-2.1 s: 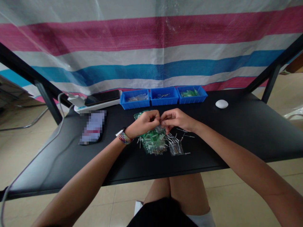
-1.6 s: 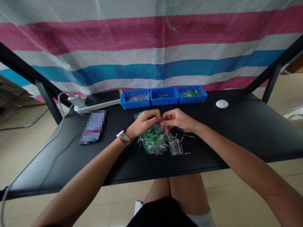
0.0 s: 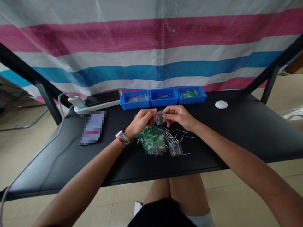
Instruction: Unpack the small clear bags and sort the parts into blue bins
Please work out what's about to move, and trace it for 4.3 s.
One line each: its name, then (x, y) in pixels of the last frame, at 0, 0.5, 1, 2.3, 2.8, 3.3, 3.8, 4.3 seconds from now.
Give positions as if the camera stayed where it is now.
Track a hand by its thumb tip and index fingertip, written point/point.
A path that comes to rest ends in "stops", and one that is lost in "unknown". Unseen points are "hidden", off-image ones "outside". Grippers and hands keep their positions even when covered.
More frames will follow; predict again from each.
small clear bag of metal parts: (160, 118) (160, 114) (161, 111) (145, 99) (142, 98) (142, 98) hidden hidden
small clear bag of metal parts: hidden hidden hidden hidden (160, 140) (156, 128) (160, 112) (159, 112)
left hand: (158, 109)/(154, 122) (159, 111)/(159, 121) (161, 114)/(158, 117) (147, 101)/(146, 105) (137, 97)/(141, 99) (146, 101)/(151, 109) (159, 113)/(155, 116) (160, 113)/(156, 115)
right hand: (161, 117)/(163, 117) (163, 113)/(160, 110) (165, 113)/(160, 105) (166, 114)/(161, 110) (157, 147)/(158, 141) (158, 125)/(162, 125) (164, 111)/(166, 110) (161, 113)/(164, 113)

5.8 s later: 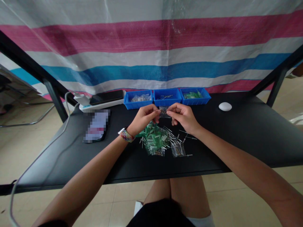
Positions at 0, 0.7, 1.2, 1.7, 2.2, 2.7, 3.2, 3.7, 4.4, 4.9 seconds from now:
small clear bag of metal parts: (164, 112) (161, 113) (142, 97) (141, 98) hidden hidden hidden hidden hidden hidden
thin silver rivet: hidden hidden hidden (167, 126) (166, 116) (166, 113) (166, 112) (165, 115) (158, 123) (163, 117)
left hand: (163, 111)/(158, 117) (160, 110)/(158, 116) (141, 95)/(141, 98) (154, 107)/(154, 107) (164, 116)/(163, 122) (163, 115)/(161, 117) (162, 112)/(160, 117) (162, 114)/(160, 115) (158, 114)/(158, 114) (160, 114)/(159, 118)
right hand: (166, 112)/(168, 113) (166, 115)/(164, 112) (170, 130)/(170, 129) (172, 127)/(172, 126) (169, 119)/(170, 118) (169, 114)/(171, 112) (169, 112)/(172, 112) (167, 114)/(170, 113) (164, 124)/(158, 126) (166, 120)/(167, 120)

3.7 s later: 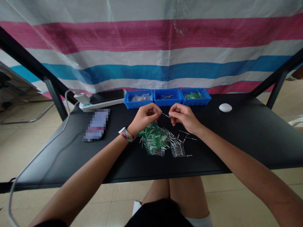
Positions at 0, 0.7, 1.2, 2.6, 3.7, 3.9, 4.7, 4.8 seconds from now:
thin silver rivet: (166, 115) (158, 123) (163, 117) (165, 113) hidden hidden hidden hidden
thin silver rivet: hidden hidden hidden hidden (170, 131) (172, 129) (167, 115) (166, 113)
left hand: (163, 114)/(160, 115) (158, 114)/(158, 114) (160, 114)/(159, 118) (162, 114)/(160, 116) (165, 130)/(170, 130) (166, 130)/(167, 131) (164, 116)/(164, 115) (164, 114)/(163, 114)
right hand: (167, 114)/(171, 113) (164, 124)/(158, 126) (166, 120)/(167, 120) (167, 113)/(169, 111) (176, 104)/(174, 104) (171, 109)/(170, 110) (166, 114)/(169, 116) (167, 114)/(170, 115)

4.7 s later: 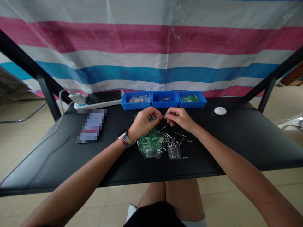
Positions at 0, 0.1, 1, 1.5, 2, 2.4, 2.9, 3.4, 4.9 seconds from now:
thin silver rivet: (164, 117) (164, 115) (162, 113) (162, 114) (162, 114) (172, 97) hidden hidden hidden
thin silver rivet: hidden hidden hidden hidden hidden hidden hidden (157, 125) (161, 114)
left hand: (161, 118)/(161, 117) (161, 116)/(160, 116) (160, 114)/(158, 114) (159, 114)/(157, 118) (158, 115)/(158, 116) (154, 122)/(156, 123) (151, 123)/(156, 124) (153, 123)/(155, 125) (157, 115)/(157, 116)
right hand: (164, 116)/(166, 119) (164, 116)/(167, 117) (165, 114)/(168, 113) (165, 113)/(167, 112) (165, 114)/(167, 113) (175, 102)/(175, 100) (172, 107)/(170, 104) (170, 109)/(168, 108) (163, 112)/(165, 117)

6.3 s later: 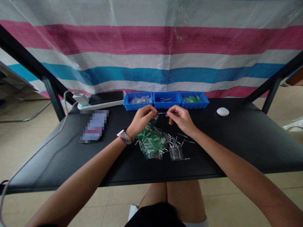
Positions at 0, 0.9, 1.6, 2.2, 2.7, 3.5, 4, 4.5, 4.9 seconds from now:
thin silver rivet: hidden hidden hidden (161, 127) (165, 116) (163, 113) stops
left hand: (157, 111)/(157, 115) (159, 115)/(159, 115) (156, 127)/(159, 128) (159, 128)/(159, 128) (159, 119)/(162, 118) (162, 114)/(160, 113) (161, 114)/(158, 115) (160, 112)/(159, 117) (161, 114)/(159, 116)
right hand: (166, 113)/(169, 115) (167, 113)/(170, 113) (178, 105)/(175, 102) (174, 107)/(172, 107) (169, 112)/(168, 112) (165, 114)/(168, 115) (166, 113)/(168, 115) stops

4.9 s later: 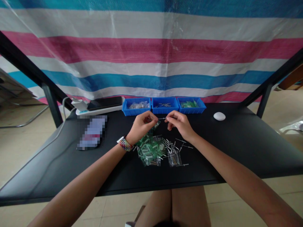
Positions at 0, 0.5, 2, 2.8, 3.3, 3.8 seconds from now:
thin silver rivet: (161, 119) (161, 118) (171, 107) hidden hidden hidden
small clear bag of green wall plugs: (156, 125) (156, 125) (155, 124) (157, 119) (160, 116) (159, 116)
left hand: (159, 120)/(157, 122) (157, 117)/(157, 121) (158, 128)/(157, 124) (156, 115)/(156, 115) (152, 111)/(154, 121) (156, 114)/(153, 117)
right hand: (166, 118)/(167, 120) (166, 116)/(167, 119) (174, 110)/(174, 107) (160, 122)/(161, 121) (164, 118)/(163, 118) (170, 114)/(167, 107)

